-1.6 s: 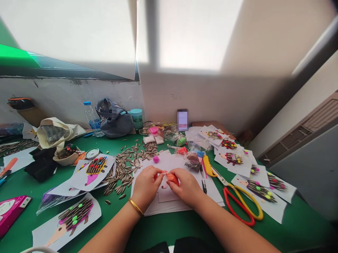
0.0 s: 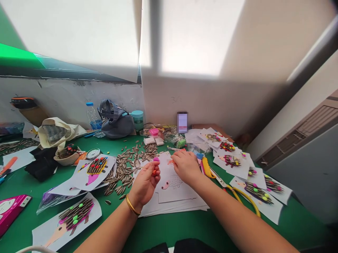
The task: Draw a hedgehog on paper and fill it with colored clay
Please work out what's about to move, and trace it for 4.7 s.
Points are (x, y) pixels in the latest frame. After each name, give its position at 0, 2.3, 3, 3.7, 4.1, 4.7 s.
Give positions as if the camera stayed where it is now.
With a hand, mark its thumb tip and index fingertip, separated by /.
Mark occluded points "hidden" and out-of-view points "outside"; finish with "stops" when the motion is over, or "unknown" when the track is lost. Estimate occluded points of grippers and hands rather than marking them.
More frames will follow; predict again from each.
piece of orange clay: (155, 171) hidden (175, 182) (173, 178) stops
left hand: (154, 162)/(158, 162) (157, 169)/(160, 161) (174, 178)/(178, 176) (173, 179)/(174, 176) (172, 177)/(172, 174) (172, 177)/(172, 179)
right hand: (175, 162)/(172, 160) (143, 216)/(137, 188) (170, 184)/(169, 180) (173, 181)/(171, 180) (171, 182)/(168, 175) (169, 184)/(168, 179)

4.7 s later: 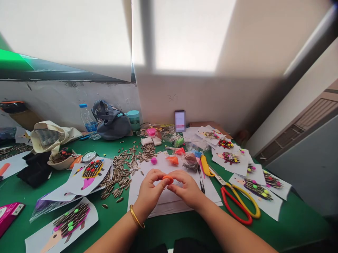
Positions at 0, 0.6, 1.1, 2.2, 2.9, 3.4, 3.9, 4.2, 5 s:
piece of orange clay: (168, 180) (168, 180) (168, 180) (167, 179) (169, 182) (170, 180) (169, 182) (170, 182) (173, 185)
left hand: (169, 178)/(170, 180) (168, 178)/(169, 178) (168, 176)/(170, 179) (168, 178)/(170, 173) (169, 179)/(172, 180) (169, 180)/(173, 176) (166, 178)/(169, 171) (171, 180)/(172, 182) (173, 182)/(175, 182)
right hand: (167, 185)/(165, 180) (167, 185)/(164, 182) (167, 185)/(165, 181) (167, 183)/(167, 189) (166, 187)/(165, 184) (168, 183)/(167, 185) (168, 184)/(165, 186) (168, 187)/(166, 187) (174, 185)/(173, 191)

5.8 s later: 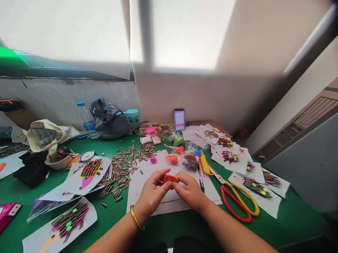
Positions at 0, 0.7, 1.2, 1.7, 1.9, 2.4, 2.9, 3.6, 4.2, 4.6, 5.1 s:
piece of orange clay: (170, 181) (169, 183) (169, 181) (172, 181) (171, 184) (170, 183) (168, 181) (169, 186) stops
left hand: (172, 181)/(172, 173) (171, 179)/(170, 179) (169, 178)/(171, 179) (170, 180)/(169, 172) (171, 180)/(172, 180) (173, 180)/(172, 179) (171, 179)/(171, 178) (174, 182)/(174, 181) (174, 183)/(175, 186) (172, 179)/(173, 185) (174, 182)/(173, 190)
right hand: (172, 183)/(171, 188) (171, 184)/(170, 187) (171, 184)/(169, 187) (171, 183)/(171, 187) (170, 185)/(171, 189) (174, 182)/(174, 182) (174, 181)/(169, 173) (179, 180)/(168, 177) (178, 181)/(167, 180) (180, 179)/(168, 177) (180, 179)/(168, 179)

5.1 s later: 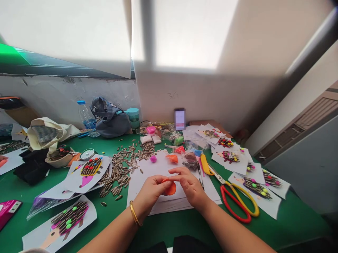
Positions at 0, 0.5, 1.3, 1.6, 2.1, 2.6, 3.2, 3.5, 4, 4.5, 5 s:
piece of orange clay: (170, 188) (170, 189) (172, 183) (173, 183) (171, 183) (171, 188) (172, 188) (170, 184) (174, 180) (174, 183) (174, 184)
left hand: (174, 181)/(173, 190) (176, 183)/(174, 190) (172, 178)/(172, 180) (173, 179)/(172, 177) (174, 179)/(173, 178) (174, 181)/(172, 185) (176, 183)/(174, 186) (174, 181)/(169, 181) (173, 180)/(171, 176) (173, 180)/(171, 179) (172, 179)/(170, 179)
right hand: (181, 178)/(169, 178) (179, 180)/(168, 177) (174, 180)/(173, 178) (175, 177)/(174, 179) (174, 179)/(173, 178) (179, 179)/(169, 178) (175, 181)/(170, 178) (172, 180)/(172, 182) (177, 175)/(175, 177) (174, 178)/(172, 182) (172, 180)/(172, 184)

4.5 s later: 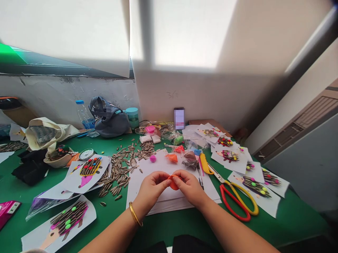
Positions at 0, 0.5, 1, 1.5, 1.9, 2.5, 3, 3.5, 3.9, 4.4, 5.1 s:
left hand: (173, 180)/(170, 178) (172, 179)/(169, 179) (171, 180)/(172, 173) (171, 178)/(171, 178) (175, 183)/(169, 178) (172, 178)/(172, 179) (171, 177)/(172, 179) (167, 175)/(164, 170) (168, 179)/(166, 168) (171, 179)/(170, 178) (170, 178)/(169, 178)
right hand: (173, 178)/(172, 181) (172, 180)/(171, 183) (173, 180)/(170, 181) (174, 179)/(173, 179) (175, 177)/(173, 177) (173, 178)/(174, 180) (173, 180)/(171, 177) (175, 187)/(167, 174) (172, 179)/(169, 178) (174, 178)/(171, 179) (174, 177)/(170, 175)

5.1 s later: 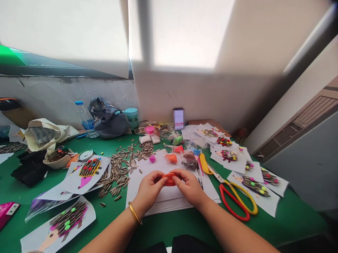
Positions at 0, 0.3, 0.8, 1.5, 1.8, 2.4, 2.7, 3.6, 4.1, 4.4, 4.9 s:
left hand: (169, 178)/(168, 178) (169, 178)/(167, 179) (171, 178)/(172, 180) (169, 178)/(166, 169) (160, 173)/(162, 166) (166, 178)/(166, 171) (167, 175)/(165, 170) (162, 178)/(168, 173) (164, 180)/(170, 178) (165, 181)/(170, 179) (164, 183)/(169, 176)
right hand: (174, 177)/(170, 175) (174, 177)/(171, 173) (174, 180)/(168, 174) (172, 175)/(170, 168) (175, 175)/(172, 169) (174, 175)/(171, 169) (176, 173)/(171, 169) (175, 178)/(169, 169) (178, 176)/(172, 171) (178, 176)/(172, 173) (177, 176)/(172, 174)

